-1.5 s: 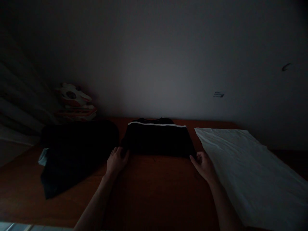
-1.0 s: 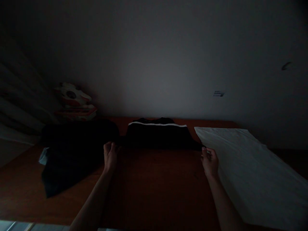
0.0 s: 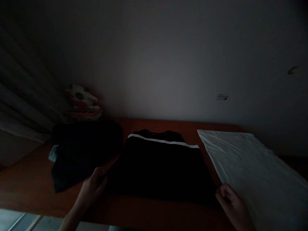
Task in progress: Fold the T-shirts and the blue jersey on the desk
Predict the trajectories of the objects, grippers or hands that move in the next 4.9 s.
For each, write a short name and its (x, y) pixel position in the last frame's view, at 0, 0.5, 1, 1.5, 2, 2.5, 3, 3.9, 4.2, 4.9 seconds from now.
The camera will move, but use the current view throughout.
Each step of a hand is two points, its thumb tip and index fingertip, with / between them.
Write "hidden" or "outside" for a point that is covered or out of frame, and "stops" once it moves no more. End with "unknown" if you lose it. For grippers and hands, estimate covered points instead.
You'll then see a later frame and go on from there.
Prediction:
black T-shirt with white hem: (162, 167) (162, 177) (161, 172) (162, 167) (157, 169) stops
left hand: (106, 177)/(106, 171) (129, 149)/(122, 154) (123, 133)/(121, 135) (133, 139)/(135, 135) (137, 151)/(136, 144) (159, 152)/(156, 142) (136, 147)/(132, 139) (135, 150)/(132, 143) (133, 147)/(132, 144) (135, 149)/(133, 143)
right hand: (214, 190)/(223, 197) (200, 159)/(206, 166) (204, 149)/(207, 147) (189, 141)/(192, 142) (190, 149)/(191, 144) (164, 152)/(167, 145) (170, 149)/(176, 142) (177, 152)/(182, 145) (182, 150)/(186, 145) (184, 153)/(188, 147)

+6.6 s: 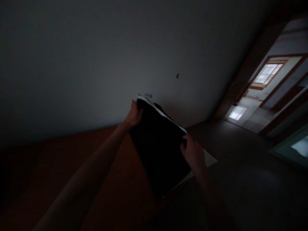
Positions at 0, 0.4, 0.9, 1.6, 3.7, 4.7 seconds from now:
black T-shirt with white hem: (160, 146) (168, 155) (156, 158) stops
black T-shirt with graphic print: outside outside outside outside (86, 183) (76, 185)
right hand: (183, 146)/(183, 140) (183, 160)/(184, 156) (119, 168)/(117, 168) (99, 171)/(104, 166) (118, 151)/(134, 140) (116, 154)/(121, 145)

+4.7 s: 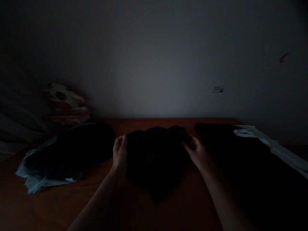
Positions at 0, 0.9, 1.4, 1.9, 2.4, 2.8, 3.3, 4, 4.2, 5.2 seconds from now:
black T-shirt with graphic print: (156, 157) (157, 149) (158, 148) (156, 150) (156, 151) (157, 150) (155, 162) (163, 178) (164, 179) (166, 177)
left hand: (126, 136)/(127, 139) (138, 144)/(139, 144) (121, 139)/(123, 141) (137, 141)/(135, 143) (115, 136)/(108, 134) (139, 147)/(138, 147) (135, 147)/(137, 158) (146, 149)/(144, 155) (148, 152)/(142, 144) (136, 147)/(135, 146)
right hand: (185, 143)/(188, 137) (184, 142)/(184, 144) (198, 140)/(204, 136) (182, 146)/(182, 145) (197, 141)/(198, 136) (182, 145)/(182, 145) (191, 141)/(192, 139) (179, 155)/(175, 145) (174, 148)/(176, 143) unknown

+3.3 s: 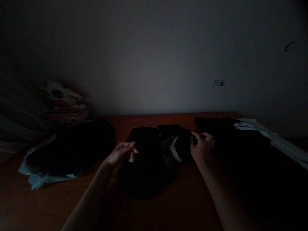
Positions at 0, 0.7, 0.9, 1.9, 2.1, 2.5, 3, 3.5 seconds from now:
black T-shirt with graphic print: (154, 157) (163, 172) (163, 173) (166, 171) (166, 171) (164, 173) (163, 177) (161, 176)
left hand: (134, 143)/(136, 154) (145, 144)/(143, 151) (147, 147)/(141, 140) (135, 143)/(134, 142) (129, 138)/(129, 136) (135, 138)/(129, 141) (136, 148)/(130, 147) (130, 142)/(126, 139)
right hand: (190, 136)/(191, 133) (178, 149)/(174, 140) (174, 143)/(175, 138) unknown

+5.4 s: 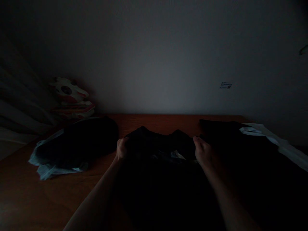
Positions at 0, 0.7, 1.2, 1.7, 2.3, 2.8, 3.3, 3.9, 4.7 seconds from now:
black T-shirt with graphic print: (163, 178) (164, 178) (167, 180) (170, 193) (164, 162) (161, 152) (161, 153) (159, 150) (163, 147)
left hand: (125, 138)/(128, 142) (136, 146)/(139, 142) (112, 144)/(116, 139) (119, 160)/(121, 155) (156, 167)/(154, 152) (152, 155)/(152, 148) (140, 148)/(142, 146) (159, 178)/(160, 160) (146, 165)/(151, 155)
right hand: (194, 138)/(193, 145) (187, 142)/(187, 142) (216, 147)/(217, 148) (226, 184)/(215, 176) (189, 161)/(190, 150) (187, 149)/(189, 141) (188, 160)/(187, 158) (181, 177)/(183, 159) (201, 156)/(196, 148)

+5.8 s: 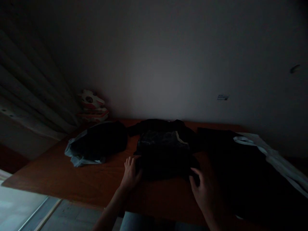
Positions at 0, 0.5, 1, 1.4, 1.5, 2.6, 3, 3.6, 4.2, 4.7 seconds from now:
black T-shirt with graphic print: (164, 150) (164, 151) (166, 158) (166, 165) (165, 165) (163, 143) (163, 149) (163, 167) (166, 166) (167, 164)
left hand: (139, 169)/(141, 157) (139, 174)/(143, 167) (113, 178)/(119, 179) (132, 190)/(138, 180) (131, 182)/(136, 183) unknown
right hand: (190, 175)/(190, 169) (193, 175)/(198, 175) (236, 209)/(222, 190) (212, 183)/(206, 175) (207, 176)/(207, 175) (224, 163)/(219, 153) (235, 178)/(228, 159) (225, 200)/(219, 192) (200, 144)/(201, 143) (195, 133)/(196, 130)

